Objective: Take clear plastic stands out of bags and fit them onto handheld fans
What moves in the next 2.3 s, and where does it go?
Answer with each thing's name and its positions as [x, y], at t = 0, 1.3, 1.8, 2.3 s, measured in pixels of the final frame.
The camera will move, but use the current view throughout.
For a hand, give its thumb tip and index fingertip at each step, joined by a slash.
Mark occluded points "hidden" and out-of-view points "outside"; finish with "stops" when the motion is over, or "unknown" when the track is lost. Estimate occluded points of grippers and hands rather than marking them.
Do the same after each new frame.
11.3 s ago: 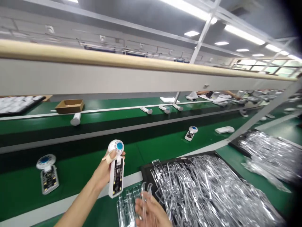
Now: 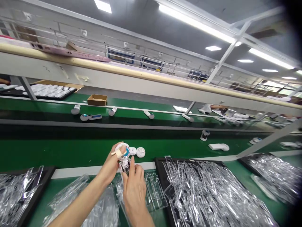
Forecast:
white handheld fan: [124, 159] [86, 143] [74, 153] [74, 153]
white handheld fan: [137, 152] [137, 152] [106, 154] [134, 160]
left hand: [124, 146]/[123, 144] [93, 138]/[83, 133] [119, 154]/[120, 144] [131, 149]/[136, 150]
right hand: [125, 170]/[131, 156] [140, 184]/[147, 175] [153, 181]/[150, 177] [133, 169]/[140, 157]

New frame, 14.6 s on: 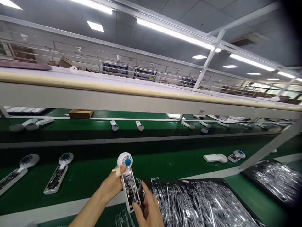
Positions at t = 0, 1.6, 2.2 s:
white handheld fan: [129, 182] hidden [96, 169]
left hand: [127, 164]/[128, 165] [7, 223]/[9, 225] outside

